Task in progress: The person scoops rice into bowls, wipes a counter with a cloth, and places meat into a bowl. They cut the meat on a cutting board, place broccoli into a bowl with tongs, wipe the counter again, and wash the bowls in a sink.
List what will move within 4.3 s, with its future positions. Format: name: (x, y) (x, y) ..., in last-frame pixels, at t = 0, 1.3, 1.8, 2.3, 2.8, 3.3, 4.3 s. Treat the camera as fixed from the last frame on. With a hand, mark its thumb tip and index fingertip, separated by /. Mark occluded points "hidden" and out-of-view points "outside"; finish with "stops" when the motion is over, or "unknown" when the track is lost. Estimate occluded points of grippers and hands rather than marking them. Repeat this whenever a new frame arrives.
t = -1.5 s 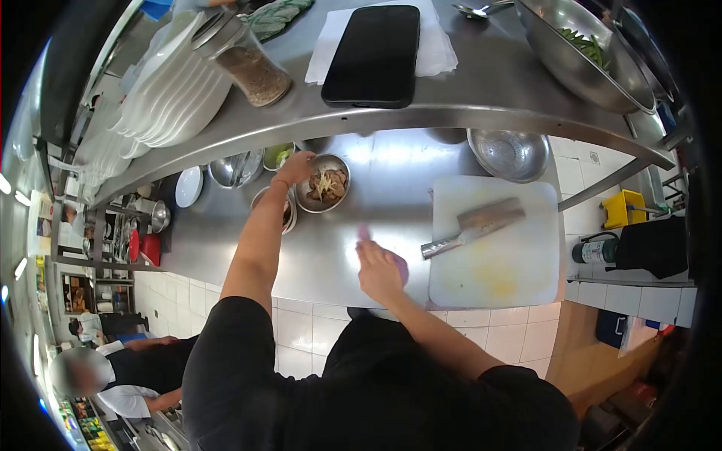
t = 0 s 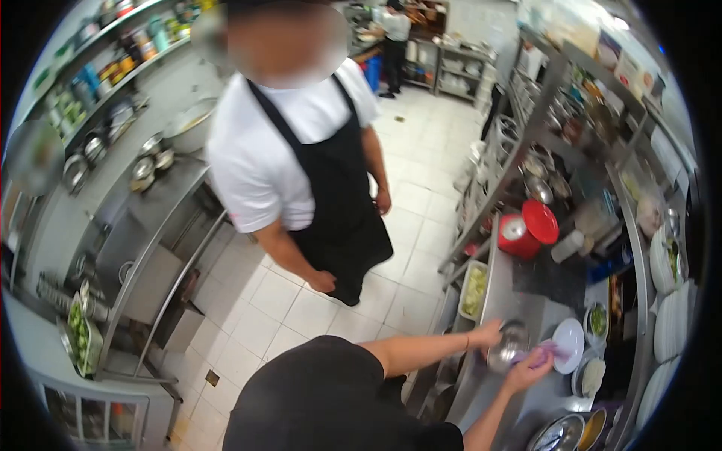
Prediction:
purple cloth: (544, 354) (502, 392) stops
steel bowl: (507, 345) outside hidden hidden hidden outside outside
left hand: (500, 331)/(502, 322) outside outside outside outside outside unknown
right hand: (526, 351)/(538, 349) outside outside outside outside unknown

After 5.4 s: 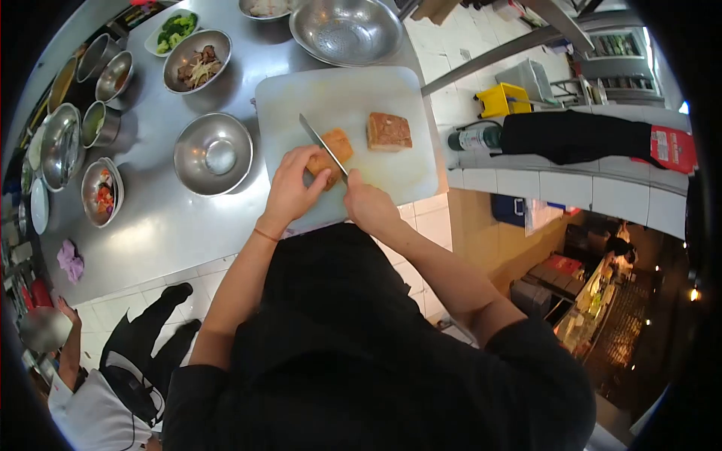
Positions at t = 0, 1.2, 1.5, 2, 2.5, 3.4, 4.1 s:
steel cleaver: (327, 150) (317, 152) (321, 163) (367, 140) (340, 138) (349, 146) (388, 152)
golden-skinned block of pork belly: (329, 154) (331, 152) (330, 152) (341, 148) (335, 145) (339, 144) (346, 128)
left hand: (325, 170)/(320, 152) (321, 176)/(317, 162) (320, 173)/(315, 158) (336, 149)/(333, 134) (332, 153)/(329, 139) (341, 148)/(330, 136) (343, 141)/(339, 104)
right hand: (355, 197)/(359, 188) (357, 200)/(359, 190) (352, 208)/(355, 201) (390, 178)/(393, 170) (383, 180)/(381, 169) (387, 175)/(386, 169) (398, 177)/(401, 174)

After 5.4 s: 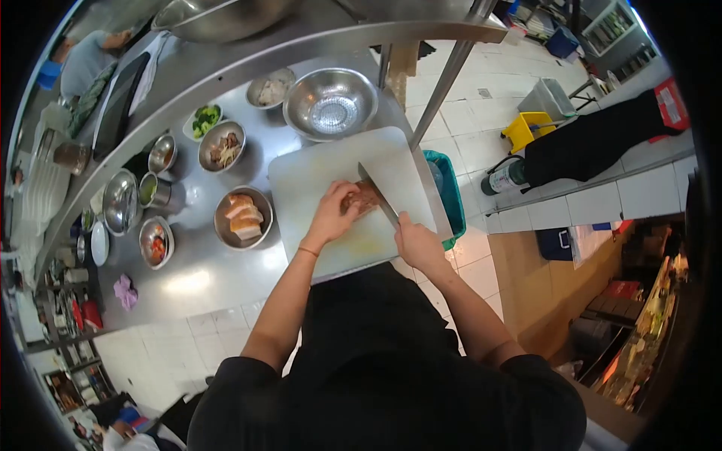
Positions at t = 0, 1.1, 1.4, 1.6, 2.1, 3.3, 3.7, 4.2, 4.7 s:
steel cleaver: (380, 198) (344, 186) (357, 201) (347, 197) (343, 197) (388, 194) (368, 185) (376, 190) (367, 187)
left hand: (356, 200)/(353, 185) (348, 210)/(342, 193) (347, 210)/(338, 198) (344, 207)/(337, 196) (349, 212)/(342, 201) (367, 198)/(360, 185) stops
right hand: (405, 226)/(409, 219) (376, 214)/(377, 208) (395, 216)/(393, 209) (391, 212)/(387, 205) (388, 208)/(380, 200) (418, 207)/(418, 199) (410, 198)/(401, 191) (407, 202)/(404, 195) (403, 204)/(403, 199)

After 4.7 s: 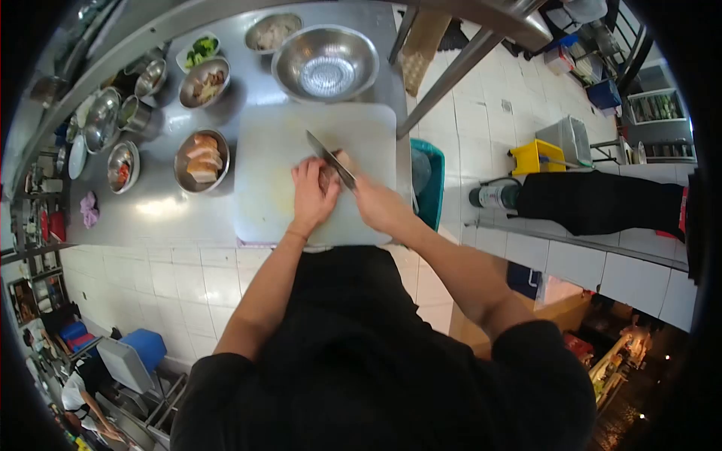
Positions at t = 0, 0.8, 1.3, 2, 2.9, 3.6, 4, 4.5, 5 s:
purple cloth: (89, 210) (89, 210) (89, 210) (89, 210) (89, 210) (80, 212) (77, 212) (83, 241) (101, 243)
steel cleaver: (334, 162) (259, 136) (298, 158) stops
brown block of pork belly: (335, 170) (188, 145) (206, 153) hidden hidden hidden hidden hidden hidden
left hand: (334, 179)/(324, 161) (214, 148)/(203, 129) (176, 163)/(173, 157) (261, 12)/(266, 10) (209, 93)/(213, 89) (88, 328)/(87, 325) (126, 388)/(128, 390) (59, 231)/(62, 231) (64, 171)/(65, 172)
right hand: (364, 193)/(367, 188) (281, 163)/(287, 153) (258, 93)/(268, 94) (353, 144)/(355, 147) (263, 180)/(269, 179) (85, 217)/(80, 207) (78, 212)/(74, 205) (77, 239)/(74, 240) (86, 247)/(84, 244)

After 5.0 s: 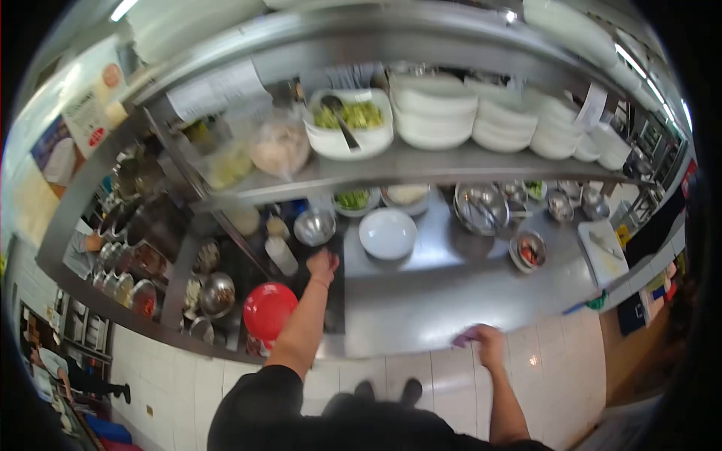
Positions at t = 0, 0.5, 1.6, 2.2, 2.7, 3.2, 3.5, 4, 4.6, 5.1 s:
purple cloth: (467, 337) (394, 332) (469, 343) (414, 332) (532, 295) (538, 294) stops
small paper order ticket: (196, 98) (196, 98) (504, 83) (517, 73) stops
small paper order ticket: (239, 82) (239, 82) (543, 81) (513, 70) (521, 69) (542, 77) (537, 76) hidden hidden hidden
left hand: (327, 245)/(327, 246) (282, 188)/(281, 189) (492, 73)/(481, 85) (502, 90)/(468, 97) (546, 116)/(563, 90) (578, 130)/(588, 109) (577, 124)/(587, 108) (583, 82)/(580, 61) (585, 102)/(583, 68) (584, 102)/(581, 68)
right hand: (476, 334)/(470, 332) (400, 338)/(393, 337) (572, 122)/(575, 95) (432, 333)/(421, 321) (516, 309)/(516, 298) (521, 304)/(522, 285) stops

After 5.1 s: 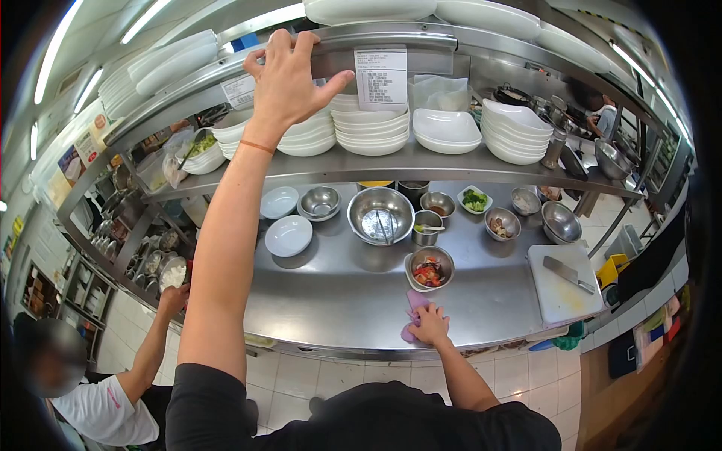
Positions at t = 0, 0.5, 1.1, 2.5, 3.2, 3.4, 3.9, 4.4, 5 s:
purple cloth: (415, 316) (415, 316) (415, 316) (415, 315) (320, 315) (285, 300) (249, 320) (295, 308) (295, 308)
steel bowl: hidden hidden hidden hidden (237, 225) (237, 225) (237, 225) (249, 255) (257, 306)
left hand: (345, 74)/(317, 41) (346, 74)/(315, 40) (351, 80)/(314, 40) (335, 74)/(314, 38) (324, 324)/(326, 307) (294, 307)/(297, 293) (240, 239)/(237, 243) (243, 266)/(240, 266) (249, 317)/(244, 318)
right hand: (410, 327)/(416, 311) (411, 326)/(416, 311) (411, 327)/(416, 312) (410, 327)/(415, 312) (320, 302)/(322, 300) (285, 285)/(288, 283) (258, 326)/(253, 319) (319, 259)/(324, 260) (328, 208)/(331, 211)

